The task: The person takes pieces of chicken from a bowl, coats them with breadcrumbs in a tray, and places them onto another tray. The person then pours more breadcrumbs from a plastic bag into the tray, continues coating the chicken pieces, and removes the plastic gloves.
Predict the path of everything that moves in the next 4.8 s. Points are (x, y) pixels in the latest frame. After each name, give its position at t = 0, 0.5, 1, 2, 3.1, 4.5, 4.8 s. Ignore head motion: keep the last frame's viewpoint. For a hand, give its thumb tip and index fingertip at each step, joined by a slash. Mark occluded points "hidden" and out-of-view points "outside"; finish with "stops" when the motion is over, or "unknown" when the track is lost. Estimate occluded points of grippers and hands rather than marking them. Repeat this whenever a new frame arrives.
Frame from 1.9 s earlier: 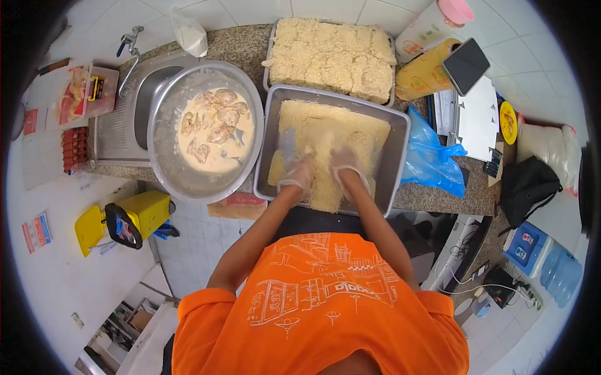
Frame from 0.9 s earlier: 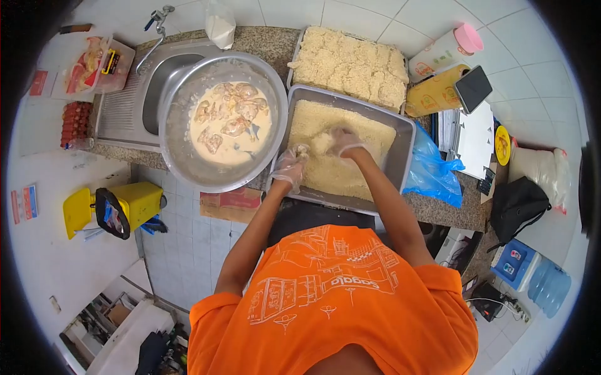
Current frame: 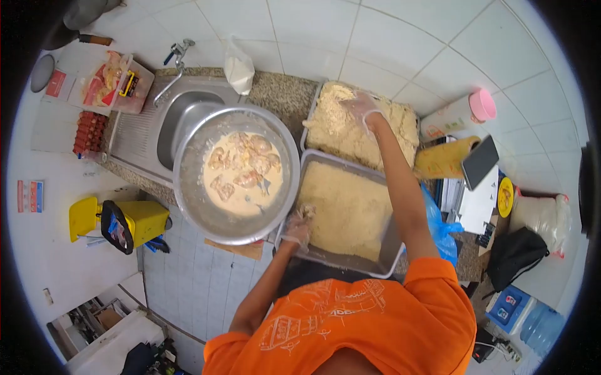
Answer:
chicken piece: hidden hidden hidden (350, 192) (343, 205) hidden hidden
left hand: (311, 215)/(310, 207) (314, 210)/(314, 200) (326, 207)/(323, 198) (350, 236)/(345, 231) (322, 216)/(316, 204) (342, 199)/(349, 193) (365, 197)/(367, 190)
right hand: (343, 99)/(344, 92) (322, 93)/(326, 79) (353, 208)/(357, 190) (358, 220)/(362, 212) (348, 214)/(359, 198) (338, 192)/(339, 181) (364, 212)/(360, 208)

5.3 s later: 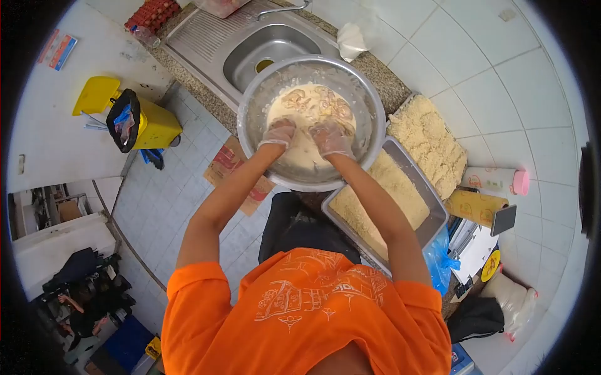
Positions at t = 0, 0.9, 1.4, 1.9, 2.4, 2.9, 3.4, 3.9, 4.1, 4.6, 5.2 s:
chicken piece: (283, 125) (285, 110) (381, 200) (388, 202) (389, 198) (390, 209) (383, 196) (374, 190) (376, 187) (373, 202) (442, 167)
chicken piece: (324, 129) (322, 116) (402, 209) (396, 214) (396, 213) (392, 217) (388, 202) (388, 202) (388, 202) hidden hidden
left hand: (294, 129)/(293, 124) (287, 113)/(282, 111) (381, 196)/(382, 187) (363, 225)/(360, 221) (392, 210)/(403, 193) (390, 211)/(391, 201) (356, 217)/(357, 212) (364, 189)/(368, 181) (358, 191)/(362, 180) (363, 189)/(365, 183) (366, 190)/(370, 183)
right hand: (316, 131)/(318, 126) (324, 108)/(327, 101) (409, 202)/(408, 197) (389, 236)/(391, 236) (387, 216)/(406, 205) (402, 231)/(408, 222) (385, 238)/(386, 238) (366, 189)/(374, 181) (365, 187)/(372, 174) (380, 204)/(387, 196) (450, 164)/(455, 153)

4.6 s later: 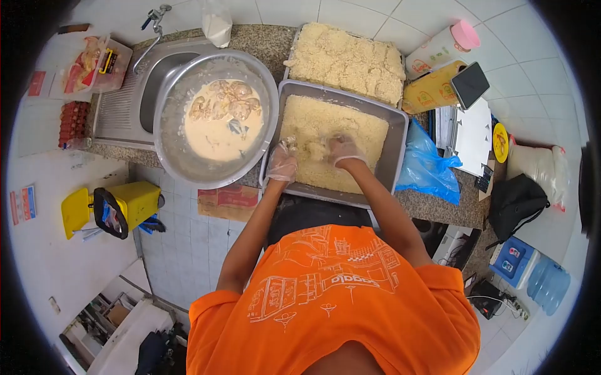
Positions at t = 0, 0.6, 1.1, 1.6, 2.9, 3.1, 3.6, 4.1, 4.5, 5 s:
chicken piece: (319, 149) (356, 71) (357, 64) (360, 76) hidden hidden hidden hidden hidden hidden
chicken piece: hidden hidden hidden (360, 124) (378, 53) (374, 64) hidden hidden hidden hidden
chicken piece: hidden hidden hidden hidden hidden hidden hidden (186, 113) (186, 104) (294, 143)
chicken piece: hidden hidden hidden hidden hidden hidden hidden (220, 95) (214, 81) (325, 131)
left hand: (294, 145)/(295, 138) (298, 143)/(300, 135) (306, 145)/(306, 137) (315, 143)/(315, 135) (308, 138)/(306, 136) (313, 130)/(312, 130) (344, 133)/(355, 131) (189, 112)/(188, 108) (184, 100)/(183, 97) (282, 131)/(285, 126)
right hand: (325, 147)/(330, 135) (359, 63)/(363, 50) (358, 53)/(361, 50) (348, 129)/(357, 116) (383, 41)/(387, 38) (371, 54)/(371, 50) (352, 121)/(355, 119) (218, 99)/(222, 93) (208, 78)/(215, 66) (332, 133)/(335, 112)

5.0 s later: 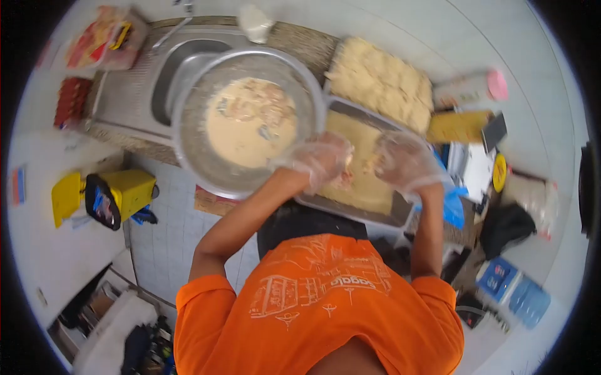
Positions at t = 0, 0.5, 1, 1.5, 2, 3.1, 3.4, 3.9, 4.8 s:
chicken piece: (345, 167) (361, 157) (352, 152) (344, 148) (355, 148) (364, 153) (359, 154) (363, 146) (353, 148)
left hand: (341, 157)/(341, 150) (346, 176)/(340, 169) (336, 162)/(330, 156) (337, 155)/(329, 142) (362, 164)/(367, 142) (357, 171)/(367, 164) (339, 172)/(333, 165) (375, 164)/(368, 145) (355, 155)/(353, 136)
right hand: (382, 163)/(386, 143) (386, 188)/(389, 189) (340, 152)/(348, 137) (339, 154)/(342, 135) (372, 165)/(374, 154) (386, 171)/(383, 163) (384, 184)/(388, 177) (372, 167)/(379, 159) (386, 164)/(388, 155)

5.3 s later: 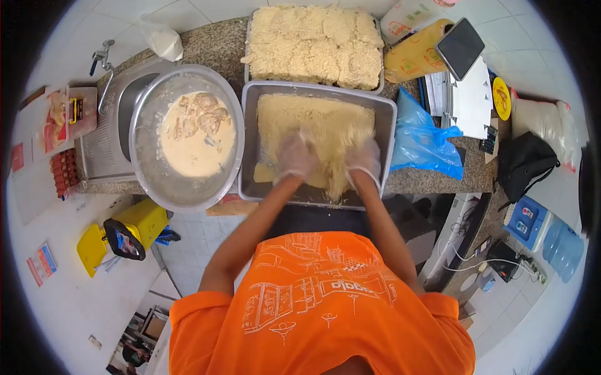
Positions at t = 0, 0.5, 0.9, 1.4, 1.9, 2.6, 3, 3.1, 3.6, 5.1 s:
chicken piece: (296, 128) (296, 132) (292, 125) (285, 154) (300, 138) (297, 142) (293, 154) (294, 152) (310, 141) hidden
chicken piece: (332, 128) (330, 130) (328, 130) (322, 153) (336, 134) (364, 29) (357, 21) (355, 27) (355, 24) hidden
left hand: (313, 141)/(306, 133) (310, 138)/(305, 116) (298, 138)/(295, 124) (279, 168)/(276, 154) (291, 153)/(290, 134) (292, 152)/(289, 139) (284, 158)/(282, 155) (288, 154)/(286, 148) (299, 150)/(301, 131) (175, 126)/(173, 124)
right hand: (342, 144)/(350, 140) (313, 139)/(321, 118) (324, 137)/(328, 119) (327, 158)/(330, 144) (344, 139)/(346, 127) (358, 18)/(364, 16) (357, 12)/(361, 12) (349, 16)/(353, 14) (302, 152)/(302, 131) (208, 114)/(213, 111)

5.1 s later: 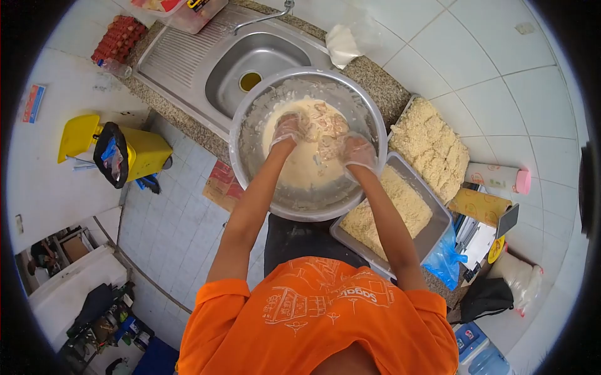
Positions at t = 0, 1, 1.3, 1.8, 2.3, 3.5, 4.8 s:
chicken piece: (297, 124) (390, 204) (383, 203) (382, 201) (384, 207) hidden (384, 202)
chicken piece: (336, 147) (410, 222) (398, 217) (405, 217) (403, 226) hidden (400, 217)
left hand: (302, 121)/(299, 116) (398, 196)/(404, 186) (373, 235)/(369, 227) (387, 215)/(393, 197) (383, 219)/(388, 201) (389, 209)/(379, 204) (392, 217)/(396, 198)
right hand: (347, 144)/(349, 143) (422, 216)/(426, 208) (394, 243)/(398, 237) (400, 217)/(414, 207) (402, 233)/(411, 222) (418, 224)/(411, 223) (396, 219)/(405, 209)

